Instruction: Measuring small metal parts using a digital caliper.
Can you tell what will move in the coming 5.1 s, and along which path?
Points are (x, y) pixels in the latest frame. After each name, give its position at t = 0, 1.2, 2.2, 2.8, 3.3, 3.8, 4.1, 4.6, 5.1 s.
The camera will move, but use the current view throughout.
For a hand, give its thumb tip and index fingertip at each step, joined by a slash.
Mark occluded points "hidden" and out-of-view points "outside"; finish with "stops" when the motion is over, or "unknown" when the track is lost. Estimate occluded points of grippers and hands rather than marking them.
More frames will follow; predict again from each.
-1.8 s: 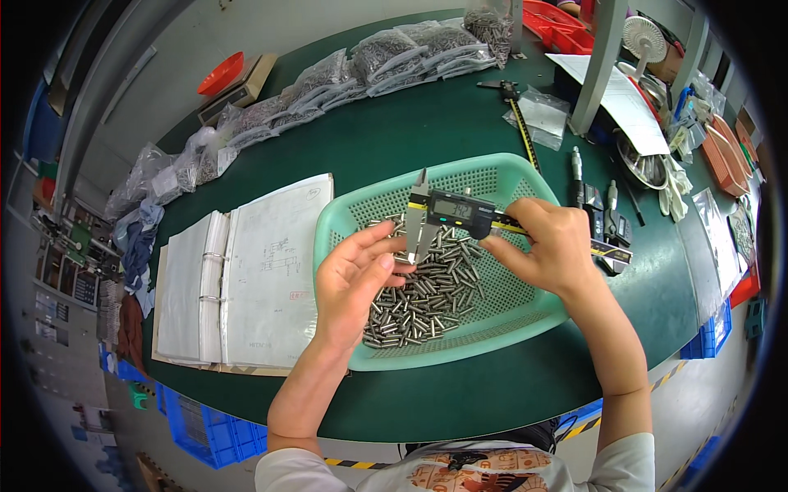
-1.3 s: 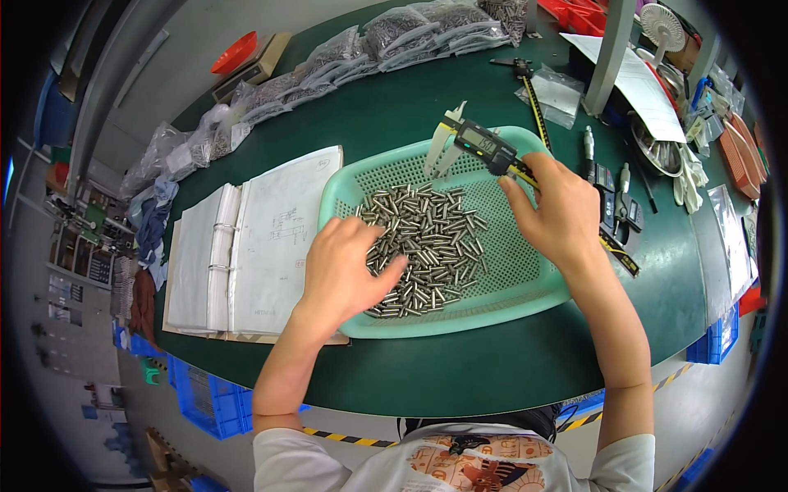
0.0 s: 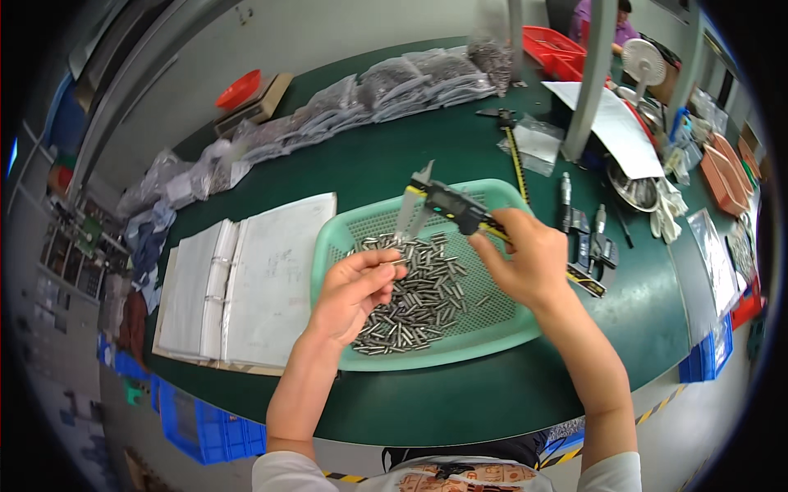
digital caliper: (453, 205) (461, 204) (464, 203) (441, 233) (440, 233) (440, 235) (448, 230) (469, 200) (442, 217)
small steel pin: (398, 261) (392, 266) (376, 286) (392, 282) (391, 276) (392, 279) (406, 276) hidden hidden
left hand: (387, 264)/(396, 256) (382, 271)/(389, 262) (356, 271)/(378, 248) (394, 286)/(387, 238) (400, 289)/(378, 235) (400, 287)/(369, 233) (417, 304)/(389, 250) (393, 331)/(374, 311) (384, 318)/(380, 309)
right hand: (476, 240)/(495, 223) (481, 240)/(497, 224) (485, 238)/(505, 223) (467, 262)/(486, 242) (462, 266)/(488, 248) (464, 267)/(490, 250) (468, 263)/(499, 250) (483, 235)/(507, 225) (462, 247)/(489, 239)

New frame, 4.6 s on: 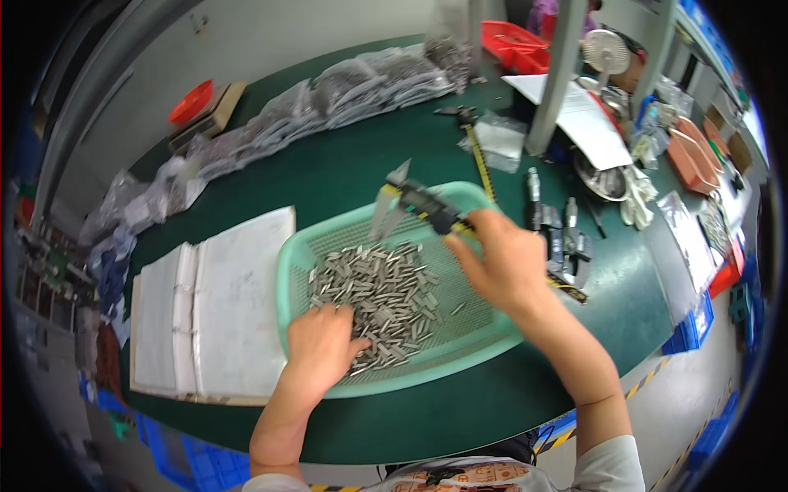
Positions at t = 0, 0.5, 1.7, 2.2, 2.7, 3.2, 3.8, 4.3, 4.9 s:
digital caliper: (430, 207) (402, 227) (412, 232) (415, 235) (425, 211) (405, 252) (428, 211) (409, 248) (410, 246)
small steel pin: hidden hidden (351, 288) (358, 290) (344, 293) (361, 310) (358, 306) stops
left hand: (363, 348)/(341, 329) (352, 336)/(348, 326) (356, 300)/(354, 285) (360, 302)/(360, 285) (355, 299)/(357, 281) (376, 321)/(381, 303) (375, 317)/(362, 272) (379, 317)/(345, 251) (374, 314)/(341, 251)
right hand: (448, 242)/(473, 229) (427, 257)/(455, 245) (445, 261)/(452, 229) (443, 264)/(458, 239) (449, 248)/(463, 222) (435, 280)/(445, 251) (451, 249)/(463, 224) (437, 275)/(448, 248) (438, 274)/(458, 251)

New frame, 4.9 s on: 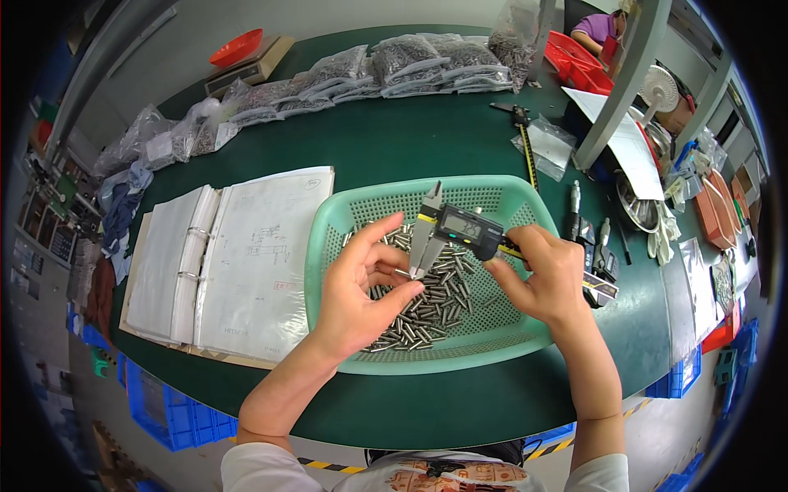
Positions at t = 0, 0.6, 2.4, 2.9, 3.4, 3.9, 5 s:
digital caliper: (467, 229) (464, 222) (472, 220) (467, 230) (479, 202) (468, 223) (459, 243)
small steel pin: hidden hidden (407, 265) (404, 277) (390, 258) (398, 262) (413, 290)
left hand: (419, 290)/(398, 218) (401, 280)/(386, 217) (408, 276)/(407, 274) (399, 278)/(400, 282) (377, 253)/(387, 253) (377, 258)/(393, 253) (422, 301)/(420, 277)
right hand: (488, 262)/(512, 244) (488, 259)/(505, 235) (494, 257)/(508, 236) (491, 264)/(506, 245) (498, 243)/(519, 228) (487, 260)/(507, 235) (487, 273)/(504, 247)

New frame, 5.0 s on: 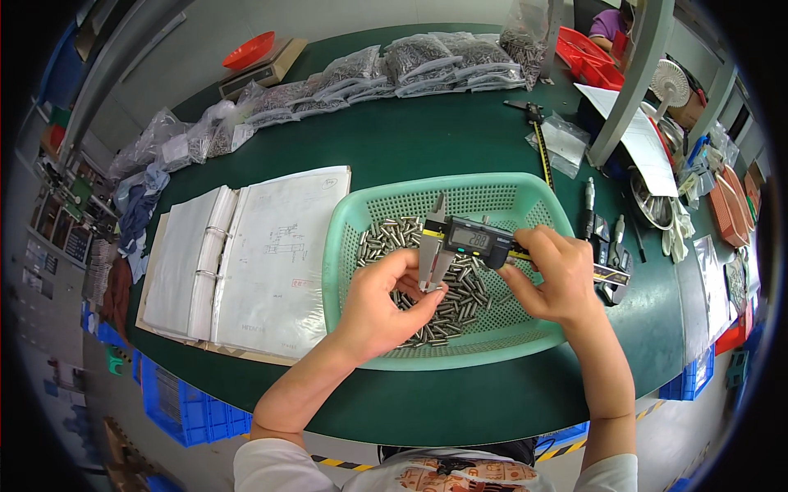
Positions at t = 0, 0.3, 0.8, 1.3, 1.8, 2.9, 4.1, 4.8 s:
digital caliper: (475, 240) (473, 244) (478, 240) (495, 201) (479, 227) (490, 198) (482, 215) (513, 203)
small steel pin: (430, 287) (430, 290) (438, 290) (414, 264) (424, 273) hidden hidden hidden
left hand: (439, 298)/(436, 274) (442, 300)/(438, 278) (443, 304)/(440, 276) (403, 261)/(415, 260) (407, 265)/(425, 266) (407, 304)/(404, 300) (422, 320)/(425, 291) (443, 277)/(435, 273)
right hand: (503, 270)/(520, 244) (501, 272)/(516, 247) (502, 269)/(527, 251) (515, 242)/(533, 219) (503, 260)/(522, 235) (512, 238)/(530, 222) (509, 248)/(530, 232) (528, 241)/(541, 217)

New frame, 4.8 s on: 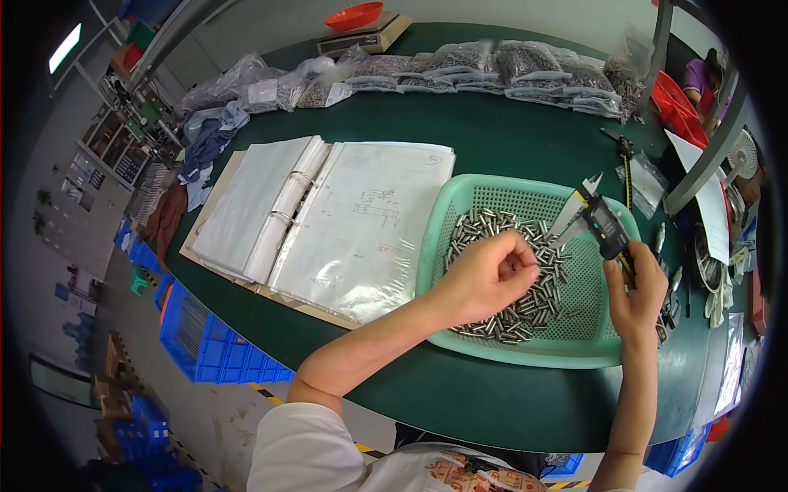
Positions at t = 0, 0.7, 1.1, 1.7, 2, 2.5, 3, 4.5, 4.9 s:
digital caliper: (603, 225) (582, 233) (575, 236) (575, 233) (574, 235) (567, 233) (575, 242) (554, 267) (549, 267)
small steel pin: (538, 266) (522, 257) (515, 258) (515, 254) (516, 258) (514, 265) (505, 238) stops
left hand: (530, 277)/(523, 271) (516, 257)/(518, 251) (511, 257)/(509, 251) (511, 260)/(509, 245) (512, 263)/(511, 244) (508, 258)/(509, 256) (500, 234)/(496, 233) (501, 232)/(506, 225) (498, 236)/(502, 225)
right hand: (608, 263)/(624, 244) (592, 271)/(613, 260) (585, 273)/(610, 265) (586, 272)/(604, 256) (584, 274)/(607, 263) (580, 271)/(602, 255) (586, 277)/(610, 266) (577, 294)/(595, 257) (576, 297)/(595, 261)

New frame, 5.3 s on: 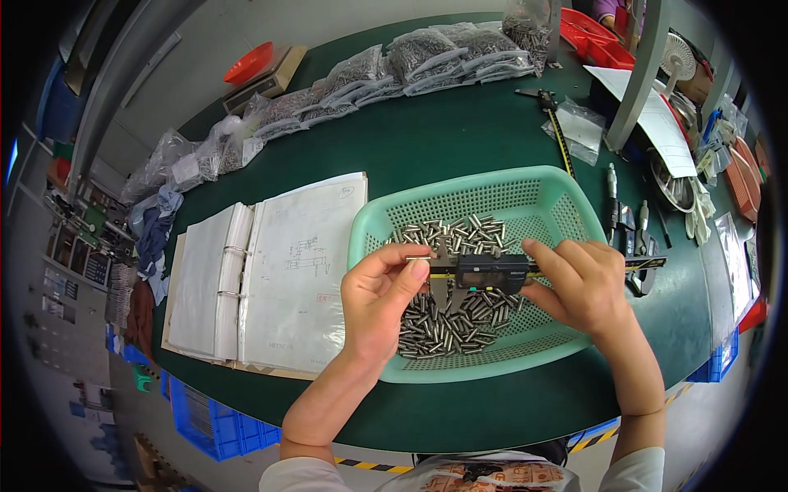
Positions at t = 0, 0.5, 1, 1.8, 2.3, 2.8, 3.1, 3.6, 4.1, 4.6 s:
digital caliper: (488, 271) (484, 277) (488, 274) (530, 225) (528, 231) (519, 238) (517, 247) (502, 261) (498, 269) (486, 275)
small steel pin: hidden hidden hidden hidden hidden (442, 245) (441, 237) (430, 247) (431, 260) (430, 266)
left hand: (419, 266)/(425, 248) (424, 271)/(428, 256) (426, 273)/(429, 255) (457, 309)/(467, 291) (461, 305)/(461, 296) (447, 256)/(444, 240) (441, 250)/(441, 232) (434, 255)/(435, 241) (432, 266)/(435, 255) (429, 271)/(430, 263)
right hand: (529, 289)/(536, 247) (527, 291)/(545, 264) (524, 290)/(542, 258) (552, 254)/(563, 219) (548, 259)/(558, 219) (546, 264)/(550, 219) (547, 273)/(545, 228) (538, 279)/(534, 240) (533, 287)/(534, 247) (528, 290)/(541, 264)

